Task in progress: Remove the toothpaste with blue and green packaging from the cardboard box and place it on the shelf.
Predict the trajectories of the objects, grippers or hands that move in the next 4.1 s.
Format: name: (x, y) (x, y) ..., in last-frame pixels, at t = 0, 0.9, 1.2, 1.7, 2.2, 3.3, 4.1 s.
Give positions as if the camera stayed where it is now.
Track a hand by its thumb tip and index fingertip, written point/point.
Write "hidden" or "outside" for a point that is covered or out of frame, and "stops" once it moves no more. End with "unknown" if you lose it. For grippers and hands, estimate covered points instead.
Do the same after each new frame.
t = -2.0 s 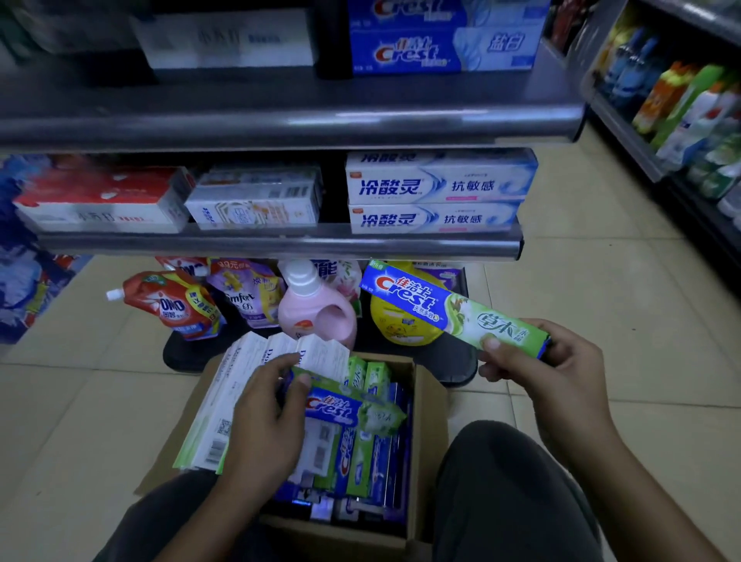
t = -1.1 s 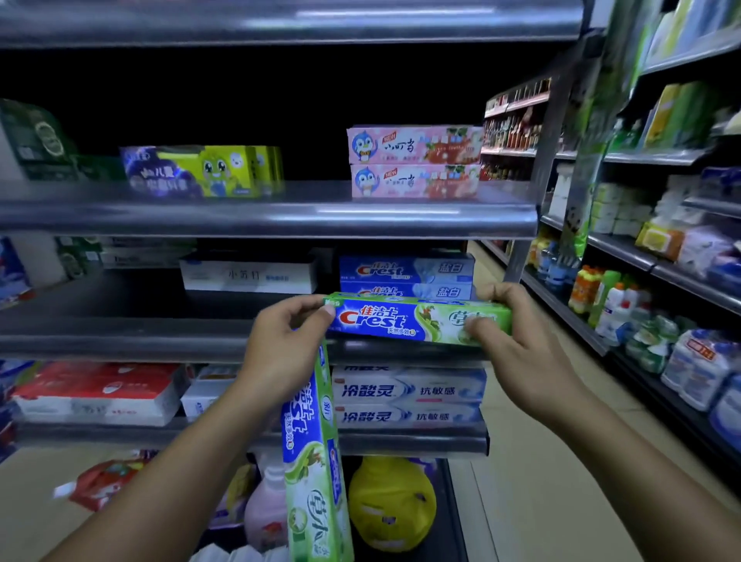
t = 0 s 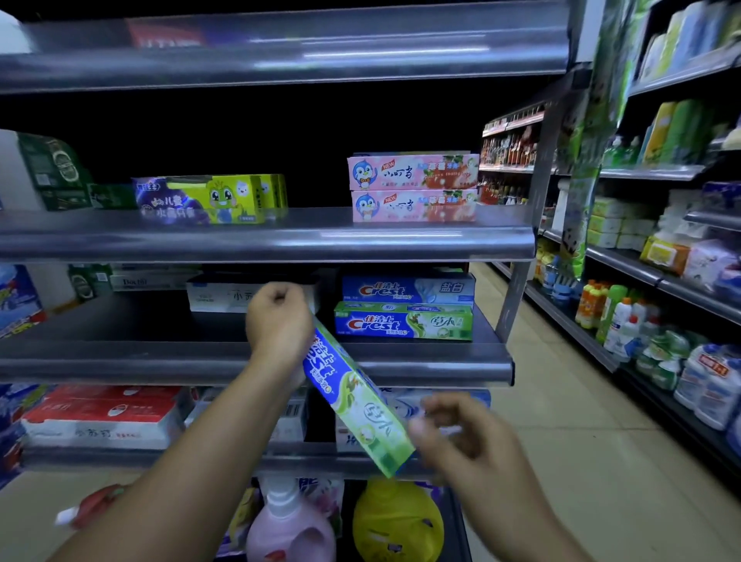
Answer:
blue and green Crest toothpaste box: (357, 396) (406, 298) (407, 299) (410, 288) stops
left hand: (298, 294)/(303, 305) (354, 306)/(335, 287) (358, 308)/(336, 299) (363, 299)/(342, 299) (371, 486)/(365, 473) outside outside
right hand: (412, 432)/(418, 410) (462, 298)/(481, 281) (457, 307)/(475, 294) (461, 301)/(478, 306) (440, 426)/(443, 410) outside outside

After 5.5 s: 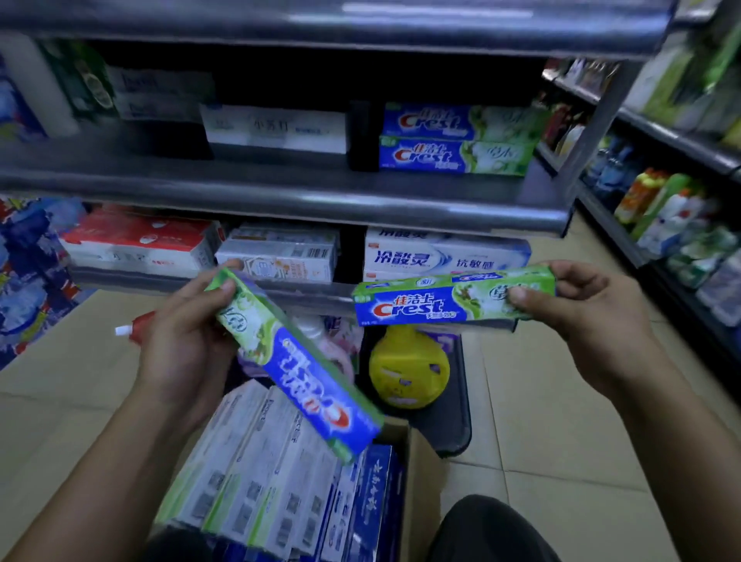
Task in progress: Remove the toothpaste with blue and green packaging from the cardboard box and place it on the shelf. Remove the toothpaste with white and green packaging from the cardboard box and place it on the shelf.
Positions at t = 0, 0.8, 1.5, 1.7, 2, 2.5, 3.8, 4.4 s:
blue and green Crest toothpaste box: (295, 362) (401, 231) (429, 200) (423, 185) (448, 153) (422, 234) (460, 132) (460, 132)
blue and green Crest toothpaste box: (454, 297) (463, 135) (456, 164) stops
left hand: (237, 289)/(251, 274) (374, 133)/(388, 132) (371, 137)/(375, 144) (356, 130)/(357, 125) (375, 112)/(374, 112) (442, 198)/(449, 136) (371, 136)/(359, 107) (295, 432)/(256, 408)
right hand: (518, 299)/(520, 277) (515, 139)/(552, 114) (546, 148)/(555, 133) (521, 182)/(528, 177) (506, 207)/(523, 192) (492, 170)/(491, 128) (549, 140)/(561, 131) (352, 382)/(349, 384)

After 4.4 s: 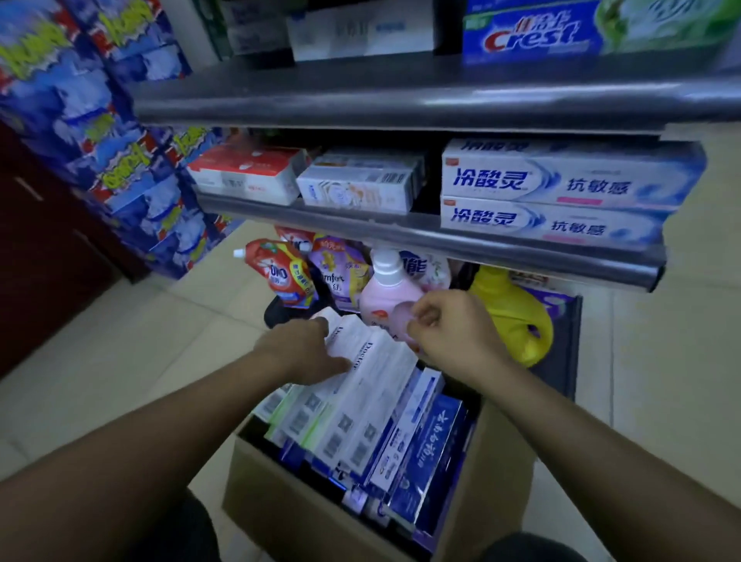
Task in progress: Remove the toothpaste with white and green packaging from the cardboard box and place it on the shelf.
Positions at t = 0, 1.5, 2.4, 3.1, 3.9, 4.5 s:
white and green Doctor toothpaste box: hidden (145, 222) (118, 29) (122, 62) (2, 26) (103, 50)
white and green Doctor toothpaste box: hidden (134, 212) (74, 75) (70, 86) (46, 147) (90, 45)
left hand: (353, 362)/(324, 334) (138, 199)/(167, 190) (65, 46)/(73, 34) (71, 83)/(78, 68) (32, 91)/(57, 52) (44, 45)/(48, 30)
right hand: (412, 322)/(409, 323) (135, 229)/(159, 209) (158, 32)/outside (123, 43)/(145, 22) (0, 55)/(33, 15) (109, 68)/(140, 50)

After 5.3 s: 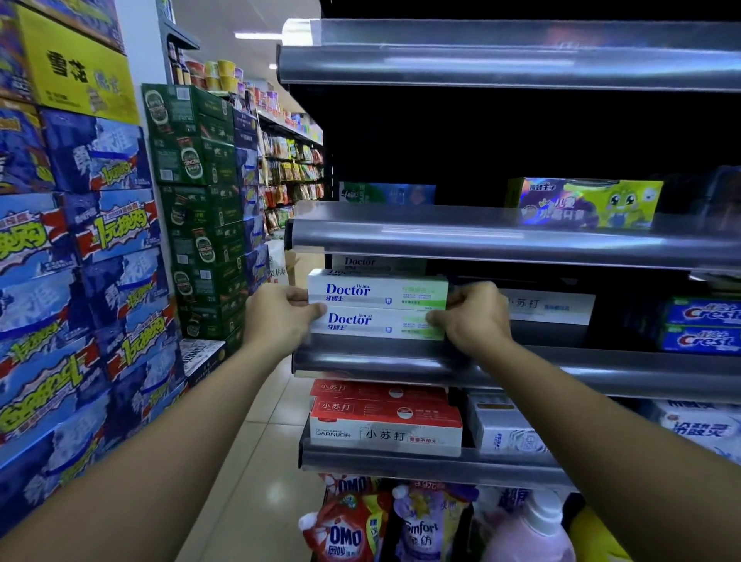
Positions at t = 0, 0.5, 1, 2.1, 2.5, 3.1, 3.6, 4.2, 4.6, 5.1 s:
white and green Doctor toothpaste box: hidden hidden hidden outside outside (571, 448) (446, 348) (376, 325) (376, 325) (383, 323)
white and green Doctor toothpaste box: hidden hidden hidden outside outside (495, 557) (398, 481) (350, 424) (351, 430) (365, 347)
left hand: (327, 305)/(307, 296) (339, 335)/(329, 314) outside outside outside (440, 495)/(435, 490) (352, 365)/(361, 332) (322, 331)/(327, 315) (324, 343)/(314, 317) (292, 301)/(280, 320)
right hand: (426, 316)/(443, 315) (485, 355)/(498, 341) outside outside outside (640, 446)/(633, 434) (511, 351)/(536, 334) (419, 319)/(435, 308) (422, 319)/(436, 308) (423, 365)/(437, 361)

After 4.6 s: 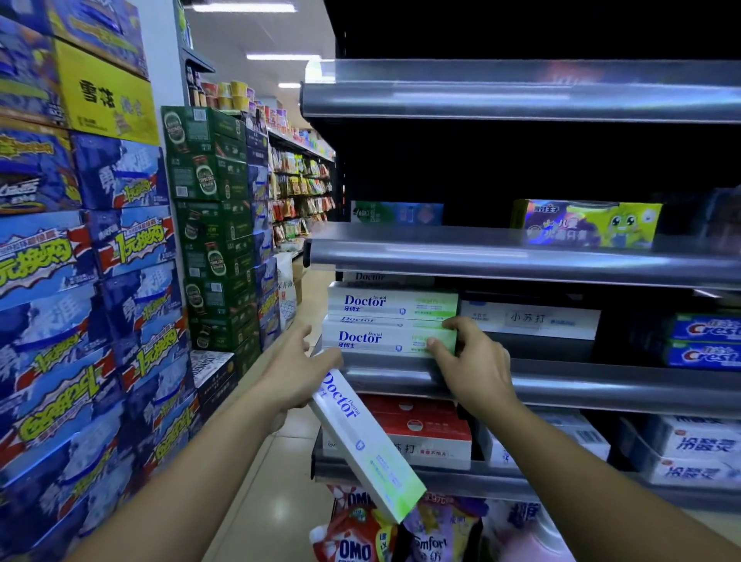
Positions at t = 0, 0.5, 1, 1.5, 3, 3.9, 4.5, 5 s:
white and green Doctor toothpaste box: (365, 440) (380, 361) (397, 311) (391, 304) hidden hidden (392, 303) (392, 303)
white and green Doctor toothpaste box: hidden hidden hidden hidden outside outside (564, 530) (462, 406)
white and green Doctor toothpaste box: hidden hidden hidden hidden hidden outside outside (386, 546)
left hand: (339, 356)/(328, 331) (311, 316)/(298, 334) (343, 319)/(326, 293) (340, 308)/(324, 308) outside outside outside/(433, 560) (350, 463)/(376, 400)
right hand: (432, 334)/(445, 323) (435, 378)/(447, 375) (453, 322)/(458, 320) (446, 322)/(455, 332) outside outside (634, 534)/(635, 537) (537, 407)/(533, 391)

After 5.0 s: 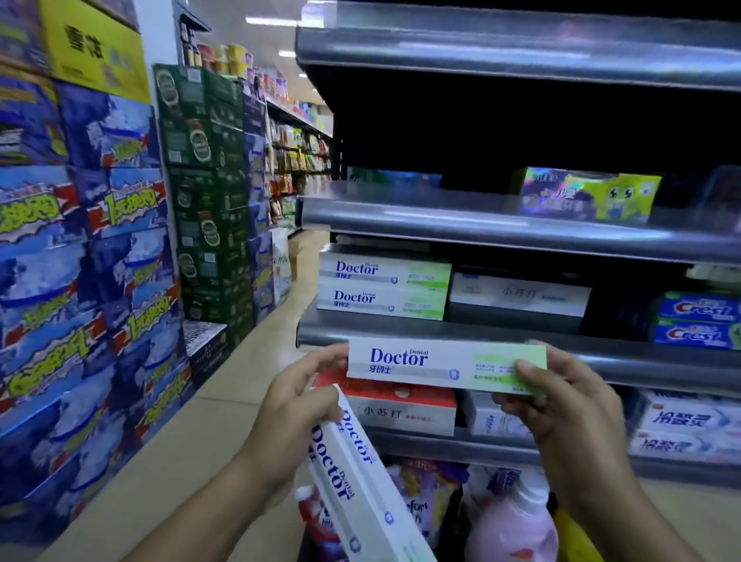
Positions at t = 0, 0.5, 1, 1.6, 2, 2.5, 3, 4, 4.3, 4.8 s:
white and green Doctor toothpaste box: (447, 364) (386, 284) (380, 306) (382, 305) (382, 305) (385, 305) (386, 298) hidden hidden hidden
white and green Doctor toothpaste box: (365, 492) (326, 408) (327, 413) (379, 341) (381, 275) (386, 274) (386, 270) hidden hidden hidden
left hand: (333, 415)/(362, 358) (300, 316)/(327, 283) (310, 328)/(319, 301) (316, 297)/(309, 298) (330, 279)/(315, 257) (350, 285)/(324, 273) (352, 277)/(321, 267) outside outside outside/(575, 555)
right hand: (520, 368)/(517, 354) (436, 285)/(457, 263) (436, 299)/(448, 284) (420, 368)/(441, 340) (428, 283)/(455, 259) (432, 292)/(450, 264) (428, 284)/(448, 258) outside outside outside

